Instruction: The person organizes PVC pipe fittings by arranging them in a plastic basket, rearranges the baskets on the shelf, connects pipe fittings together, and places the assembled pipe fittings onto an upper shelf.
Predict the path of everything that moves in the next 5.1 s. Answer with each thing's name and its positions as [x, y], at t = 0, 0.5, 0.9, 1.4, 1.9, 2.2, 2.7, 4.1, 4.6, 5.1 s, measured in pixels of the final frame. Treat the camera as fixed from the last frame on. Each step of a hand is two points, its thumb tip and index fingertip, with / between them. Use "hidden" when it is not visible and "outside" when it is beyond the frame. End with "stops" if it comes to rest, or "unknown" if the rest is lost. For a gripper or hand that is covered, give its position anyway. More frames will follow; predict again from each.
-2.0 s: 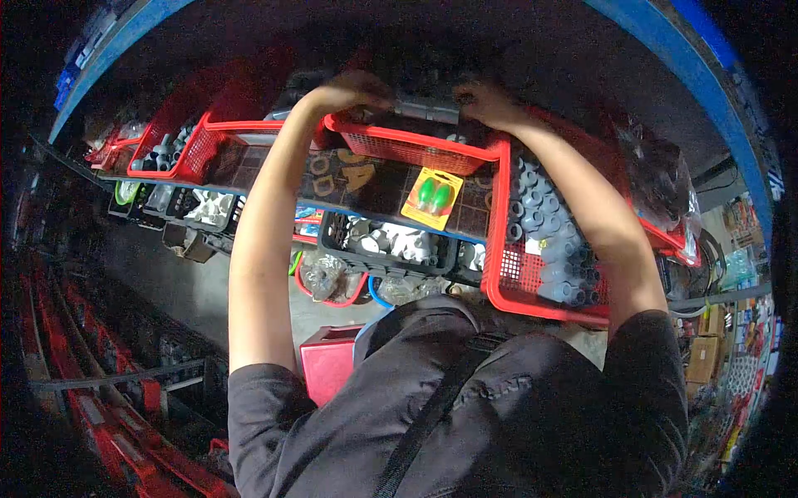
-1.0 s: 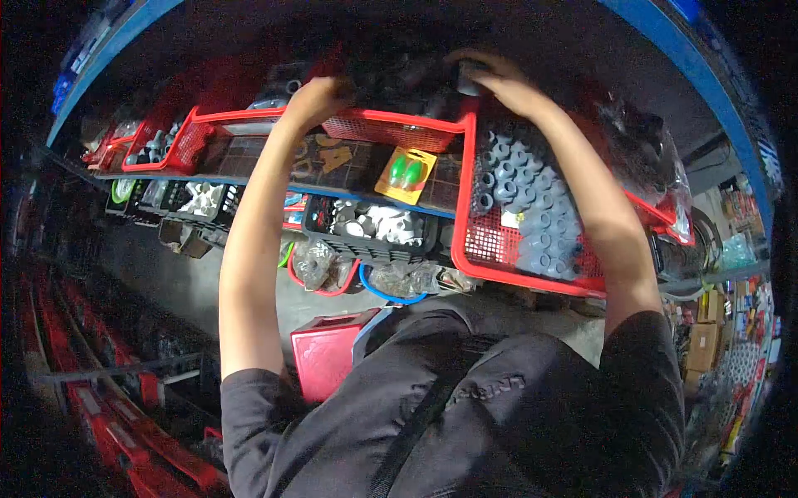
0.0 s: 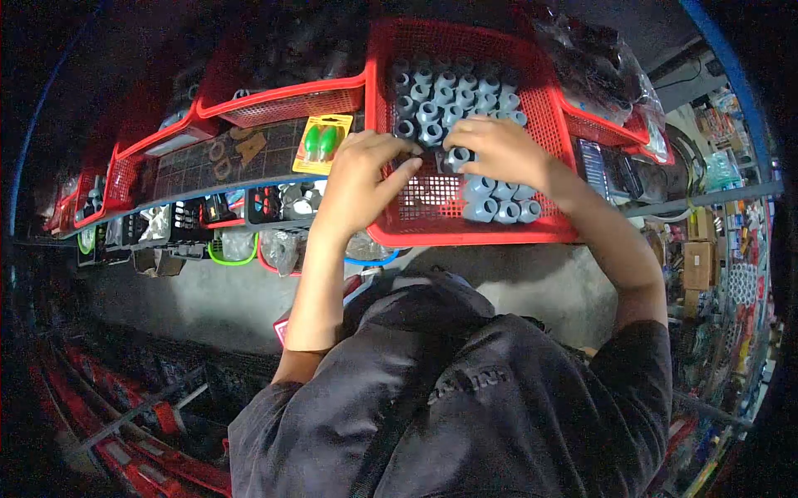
grey PVC threaded adapter: [460, 158] [454, 158] [445, 158] [440, 158] [451, 188] [442, 198] [484, 197] [510, 166] [502, 173] [478, 174]
grey PVC threaded adapter: hidden hidden hidden hidden hidden hidden [244, 49] [442, 151] [457, 155] hidden
left hand: [416, 162]/[412, 154] [414, 165]/[410, 156] [279, 89]/[282, 79] [262, 14]/[266, 12] [261, 7]/outside outside [224, 23]/[223, 18] [427, 155]/[439, 148] [435, 152]/[450, 145] [445, 186]/[448, 175]
right hand: [462, 168]/[452, 147] [463, 167]/[449, 144] [445, 155]/[436, 123] [417, 170]/[408, 140] [410, 195]/[406, 160] [385, 201]/[386, 177] [465, 201]/[463, 177] [532, 185]/[540, 155] [521, 187]/[526, 159] [481, 185]/[478, 156]

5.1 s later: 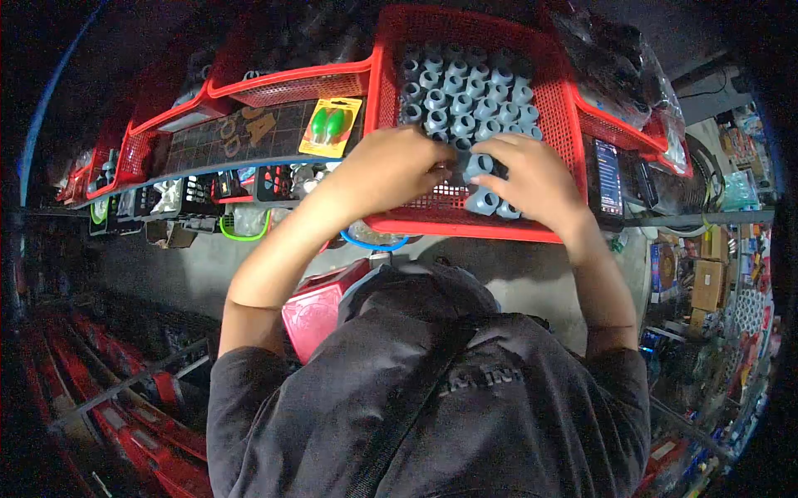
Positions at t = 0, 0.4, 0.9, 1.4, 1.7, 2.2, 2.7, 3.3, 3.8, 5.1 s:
grey PVC threaded adapter: [481, 166] [463, 165] hidden hidden hidden hidden hidden [462, 175] stops
grey PVC threaded adapter: hidden hidden hidden hidden hidden hidden hidden [252, 57] [450, 147] [442, 170]
grey PVC threaded adapter: hidden hidden hidden hidden hidden hidden [296, 15] [532, 102] [580, 185] [498, 176]
left hand: [441, 176]/[446, 165] [419, 183]/[423, 165] [390, 189]/[398, 171] [270, 175]/[270, 161] [220, 112]/[217, 100] [286, 23]/[285, 20] [279, 12]/outside [265, 63]/[256, 45] [441, 166]/[457, 139] [433, 167]/[446, 160]
right hand: [480, 177]/[480, 148] [470, 179]/[461, 159] [469, 181]/[460, 166] [374, 102]/[367, 72] [254, 63]/[259, 51] [244, 29]/[246, 16] [296, 10]/outside [529, 129]/[532, 62] [573, 201]/[574, 171] [495, 193]/[510, 154]

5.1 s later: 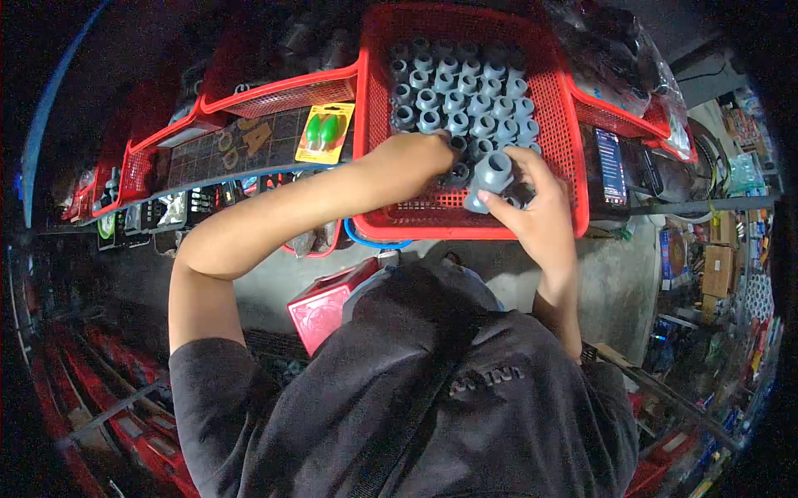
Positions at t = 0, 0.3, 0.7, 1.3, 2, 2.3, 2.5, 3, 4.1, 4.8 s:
grey PVC threaded adapter: [491, 176] [486, 181] [489, 176] [399, 164] [394, 164] [398, 167] stops
left hand: [426, 170]/[439, 162] [426, 170]/[450, 159] [426, 154]/[441, 131] [347, 163]/[347, 143] [363, 181]/[358, 161] [356, 175]/[350, 164] [312, 168]/[306, 157] [217, 142]/[213, 134] [236, 46]/[236, 30] [265, 86]/[266, 62]
right hand: [488, 194]/[502, 153] [483, 197]/[493, 161] [487, 197]/[494, 151] [402, 180]/[392, 149] [414, 177]/[410, 173] [409, 181]/[397, 162] [403, 132]/[389, 105] [307, 57]/[305, 42] [293, 40]/[280, 30] [332, 76]/[301, 39]

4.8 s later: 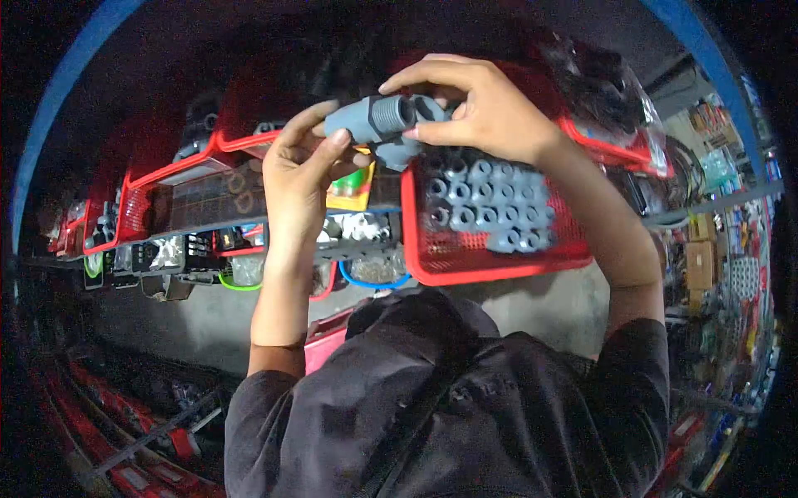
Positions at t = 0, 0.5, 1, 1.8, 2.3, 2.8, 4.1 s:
grey PVC threaded adapter: [368, 120] [465, 183] [491, 205] [488, 244] stops
grey PVC pipe fitting: [418, 124] [522, 192] [552, 212] [570, 224] [558, 224] [549, 211] [323, 124]
left hand: [341, 133]/[332, 105] [479, 221]/[457, 170] [507, 237]/[494, 193] [484, 259]/[503, 238] [482, 249]/[486, 242] [490, 230]/[490, 201] [361, 273]/[351, 257]
right hand: [416, 133]/[388, 90] [506, 206]/[494, 172] [550, 217]/[551, 191] [576, 227]/[588, 205] [567, 227]/[575, 203] [557, 217]/[569, 190] [346, 127]/[334, 104]

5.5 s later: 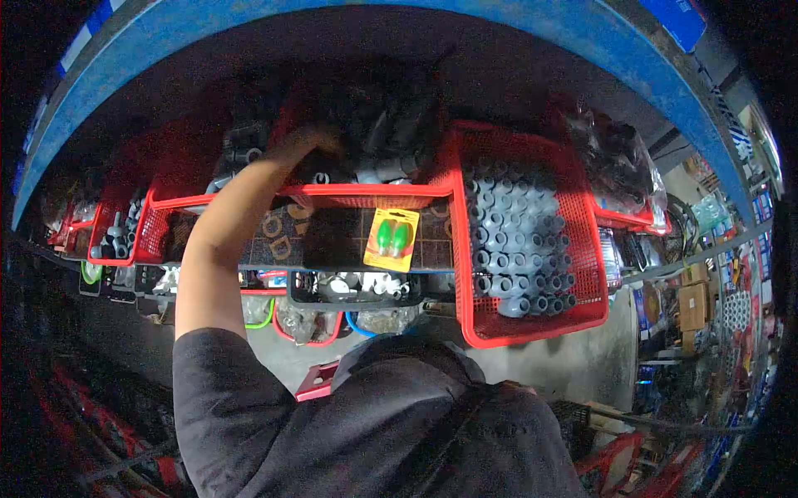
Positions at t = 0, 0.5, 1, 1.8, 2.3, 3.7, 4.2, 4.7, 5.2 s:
grey PVC threaded adapter: hidden hidden hidden hidden [273, 117] [421, 297] [507, 303] hidden hidden
grey PVC threaded adapter: hidden hidden hidden hidden hidden [541, 276] [593, 305] [558, 313] [550, 315]
left hand: [343, 147]/[342, 142] [346, 152]/[343, 147] [345, 145]/[341, 139] [342, 129]/[334, 123] [275, 132]/[267, 120] [413, 322]/[394, 294] [500, 316]/[503, 291] [480, 305]/[482, 299] [484, 301]/[485, 298]
right hand: [507, 390]/[495, 384] [508, 395]/[495, 376] [464, 301]/[448, 280] [431, 219]/[414, 202] [366, 159]/[359, 147] [540, 271]/[547, 250] [581, 313]/[591, 303] [547, 316]/[552, 306] [540, 314]/[543, 303]

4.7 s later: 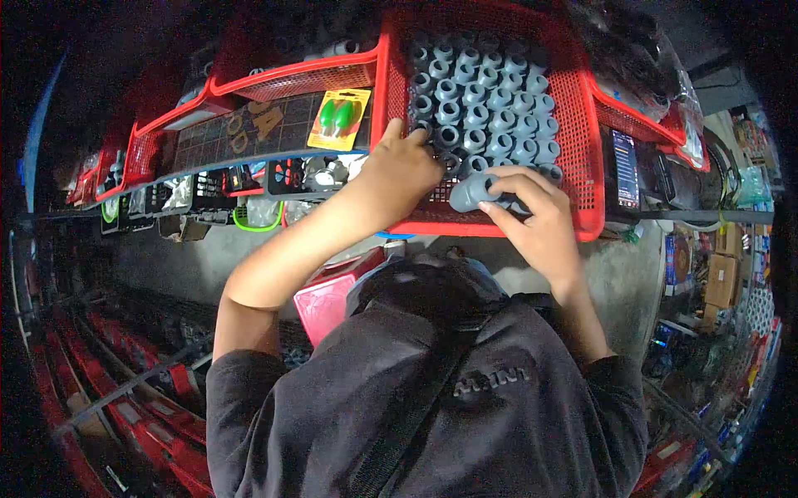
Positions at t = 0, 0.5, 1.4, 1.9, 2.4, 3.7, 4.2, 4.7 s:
large red plastic basket of upright fittings: [486, 118] [486, 118] [486, 118] [493, 114] [492, 132] [486, 167] stops
grey PVC threaded adapter: [478, 192] [465, 189] [449, 188] [446, 252] stops
left hand: [412, 184]/[418, 178] [410, 178]/[415, 175] [411, 181]/[417, 178] [404, 248]/[387, 194] [375, 200]/[356, 196] [376, 259]/[352, 258] [395, 182]/[387, 112] [428, 164]/[478, 81]
right hand: [489, 204]/[498, 191] [478, 200]/[483, 185] [467, 198]/[465, 190] [543, 265]/[549, 224] [552, 260]/[551, 245] [549, 303]/[536, 291] [558, 208]/[553, 126] unknown

